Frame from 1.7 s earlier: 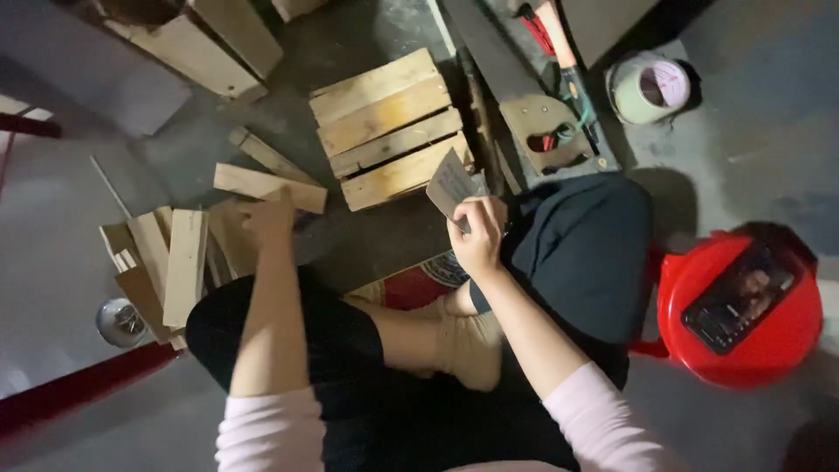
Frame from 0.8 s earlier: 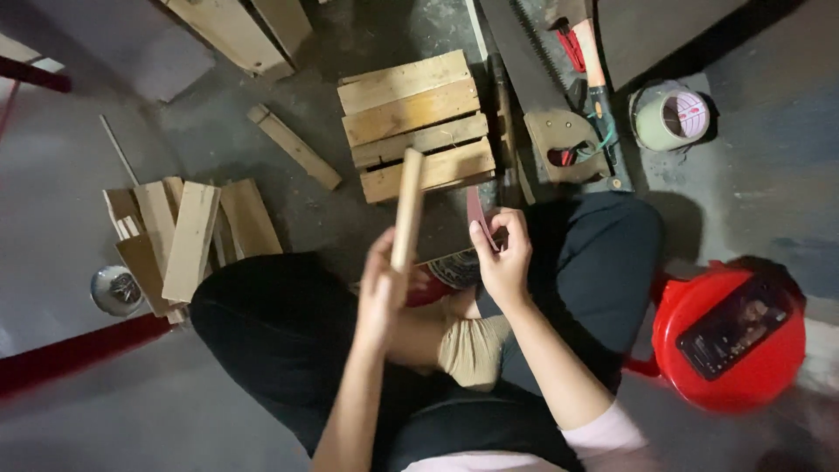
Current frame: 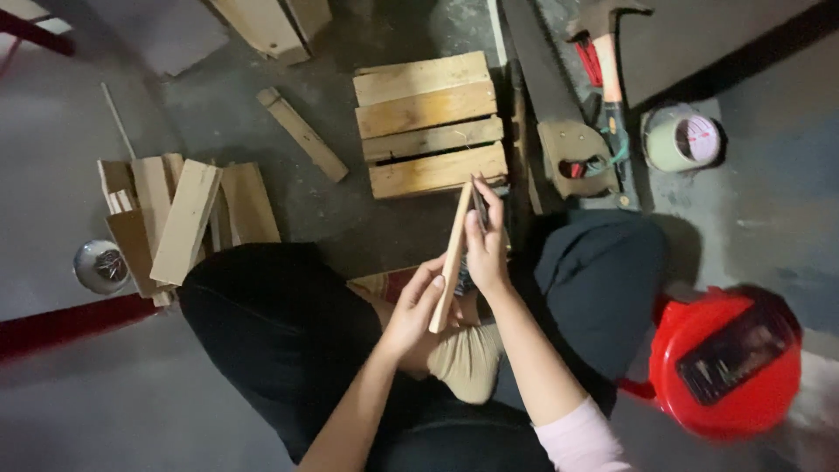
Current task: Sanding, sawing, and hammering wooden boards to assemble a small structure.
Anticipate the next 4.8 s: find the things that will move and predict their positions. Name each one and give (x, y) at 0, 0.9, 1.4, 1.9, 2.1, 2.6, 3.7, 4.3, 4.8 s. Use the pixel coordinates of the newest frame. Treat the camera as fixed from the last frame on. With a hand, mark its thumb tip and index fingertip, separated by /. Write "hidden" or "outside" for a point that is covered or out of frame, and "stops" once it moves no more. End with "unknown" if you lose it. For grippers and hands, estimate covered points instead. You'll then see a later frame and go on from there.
pale wooden slat: (452, 257) (471, 270) (464, 259) (469, 260) (477, 257) (464, 254) (466, 244) (451, 229) (448, 241)
maroon sandpaper sheet: (480, 212) (487, 209) (472, 201) (476, 203) (478, 191) (474, 193) (504, 184) (479, 209) (475, 222)
left hand: (438, 280)/(448, 255) (285, 300)/(221, 281) unknown
right hand: (471, 209)/(475, 182) (485, 216)/(468, 198) (473, 202)/(465, 182) (477, 201)/(472, 184) (483, 208)/(472, 201) (509, 195)/(476, 177) (506, 191)/(504, 173) (499, 190)/(466, 204) (494, 237)/(450, 219)

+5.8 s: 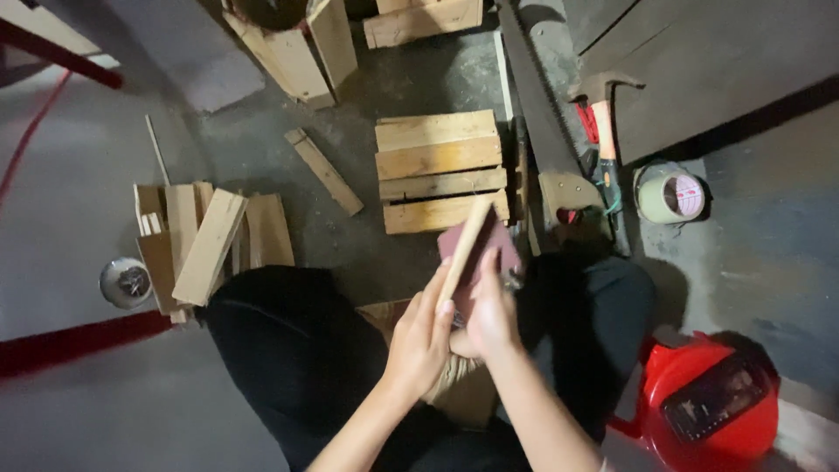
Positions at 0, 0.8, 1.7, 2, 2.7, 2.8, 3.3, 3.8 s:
pale wooden slat: (463, 256) (455, 243) (423, 240) (453, 268) (472, 272) (466, 267) (487, 265) (492, 261)
maroon sandpaper sheet: (481, 249) (477, 230) (475, 253) (476, 257) (465, 252) (471, 257) (484, 243) (488, 238)
left hand: (449, 308)/(449, 267) (448, 290)/(446, 252) (416, 286)/(425, 258) (447, 303)/(460, 282) (464, 321)/(447, 281) (463, 320)/(442, 281) (470, 320)/(454, 279) (470, 320)/(456, 276)
right hand: (498, 254)/(464, 246) (496, 233)/(472, 233) (469, 250)/(478, 234) (459, 242)/(479, 229) (514, 251)/(486, 241) (508, 256)/(484, 243) (526, 255)/(499, 244) (527, 239)/(507, 232)

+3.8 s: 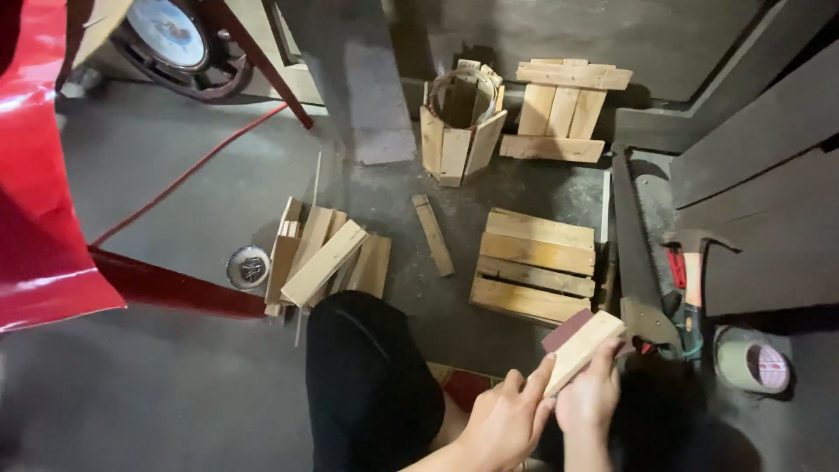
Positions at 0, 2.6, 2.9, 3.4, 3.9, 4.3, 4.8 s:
pale wooden slat: (578, 355) (547, 399) (561, 373) (565, 370) (525, 367) (542, 379) (548, 372)
maroon sandpaper sheet: (573, 334) (546, 350) (559, 327) (571, 325) (576, 343) (562, 334) (568, 333)
left hand: (550, 402)/(546, 356) (477, 364)/(478, 328) (523, 386)/(530, 412) (515, 367)/(548, 415) (488, 368)/(535, 413) (499, 373)/(546, 420) (511, 368)/(546, 419)
right hand: (614, 347)/(592, 335) (568, 359)/(558, 345) (596, 337)/(585, 320) (637, 335)/(591, 299) (618, 336)/(576, 300) (616, 333)/(575, 301) (623, 326)/(584, 299)

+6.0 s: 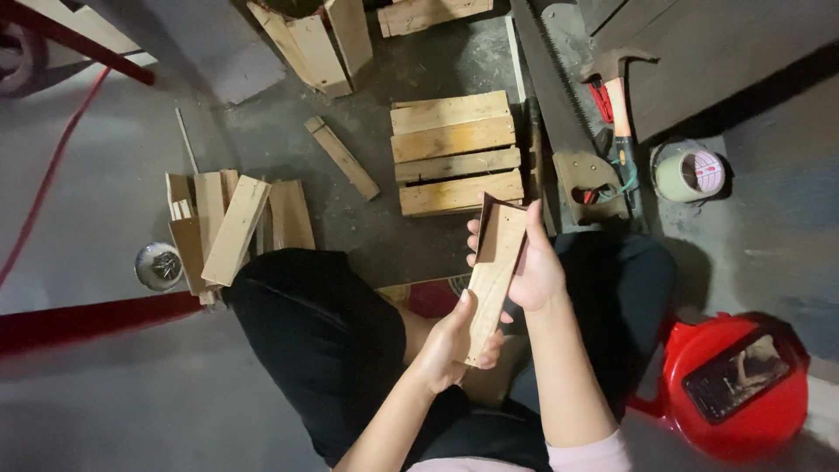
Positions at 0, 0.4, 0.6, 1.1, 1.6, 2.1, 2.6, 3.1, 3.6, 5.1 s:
pale wooden slat: (492, 285) (491, 286) (495, 280) (487, 285) (482, 288) (477, 283) (479, 285) (481, 283) (478, 281) (478, 265)
left hand: (463, 290)/(506, 319) (462, 293)/(504, 319) (465, 295)/(502, 317) (458, 290)/(504, 318) (455, 290)/(498, 320) (453, 288)/(495, 313) (450, 285)/(495, 317) (446, 285)/(492, 315) (442, 282)/(489, 314) (463, 286)/(480, 324)
right hand: (539, 203)/(483, 198) (552, 200)/(484, 193) (560, 198)/(484, 193) (558, 199)/(495, 188) (534, 205)/(485, 193) (519, 202)/(480, 189) (518, 199)/(478, 188) (509, 202)/(477, 201) (491, 210)/(482, 207) (497, 186)/(482, 204)

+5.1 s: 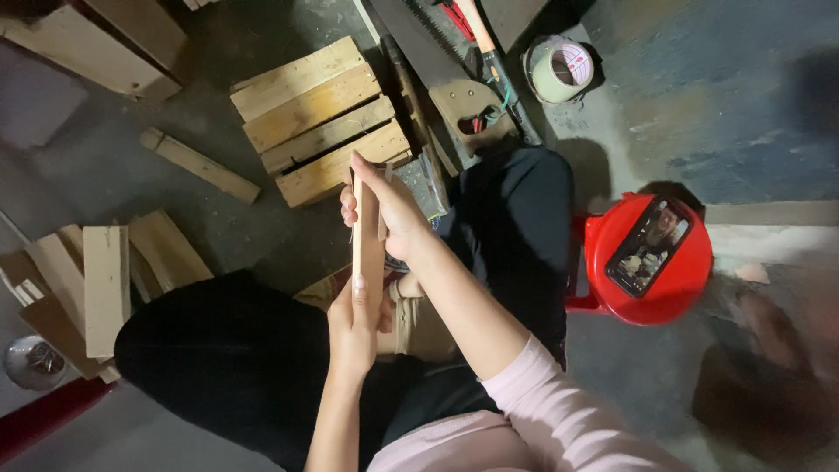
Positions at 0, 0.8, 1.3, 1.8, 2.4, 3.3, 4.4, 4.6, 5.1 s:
pale wooden slat: (367, 246) (360, 243) (357, 241) (351, 233) (347, 228) (352, 229) (349, 222) (353, 221) (371, 231)
maroon sandpaper sheet: (380, 203) (343, 162) (338, 162) (338, 148) (352, 168) hidden (346, 200) (335, 201) (343, 194)
left hand: (356, 275)/(391, 305) (360, 276)/(375, 293) (354, 273)/(375, 298) (345, 270)/(368, 294) (344, 267)/(355, 258) (358, 264)/(351, 256) (362, 257)/(346, 254) (362, 264)/(338, 258) (360, 262)/(304, 229)
right hand: (353, 157)/(349, 180) (347, 169)/(330, 157) (354, 164)/(329, 158) (359, 150)/(331, 145) (340, 128)/(344, 141) (353, 150)/(349, 132) (346, 177)/(344, 186) (357, 176)/(350, 184) (379, 169)/(358, 179)

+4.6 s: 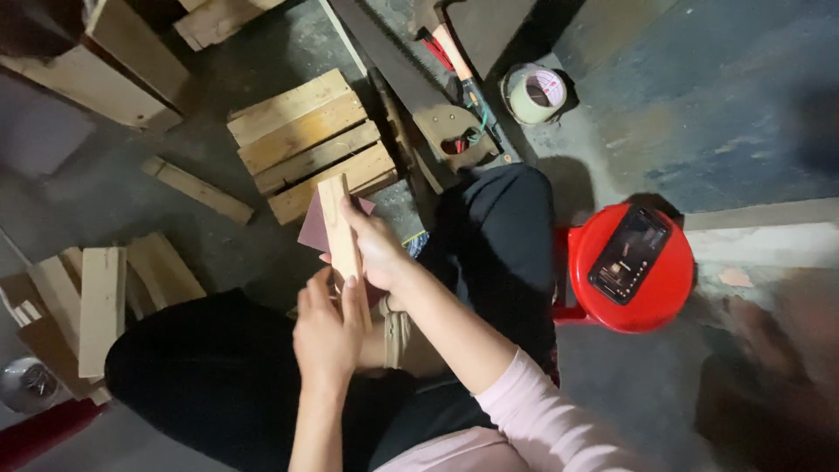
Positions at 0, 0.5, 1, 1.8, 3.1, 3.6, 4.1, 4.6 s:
pale wooden slat: (342, 241) (360, 251) (355, 251) (352, 256) (336, 248) (353, 246) stops
maroon sandpaper sheet: (325, 223) (333, 216) (376, 205) hidden (335, 213) (350, 197) (381, 189) (363, 208)
left hand: (350, 282)/(328, 277) (346, 280)/(292, 249) (314, 262)/(368, 280) (338, 282)/(369, 298) (328, 277)/(367, 285) (337, 281)/(364, 270) stops
right hand: (345, 199)/(341, 207) (366, 192)/(347, 202) (379, 197)/(365, 188) (351, 222)/(343, 185) (334, 230)/(329, 190) (340, 211)/(335, 172) (378, 201)/(381, 181) (355, 212)/(351, 180)

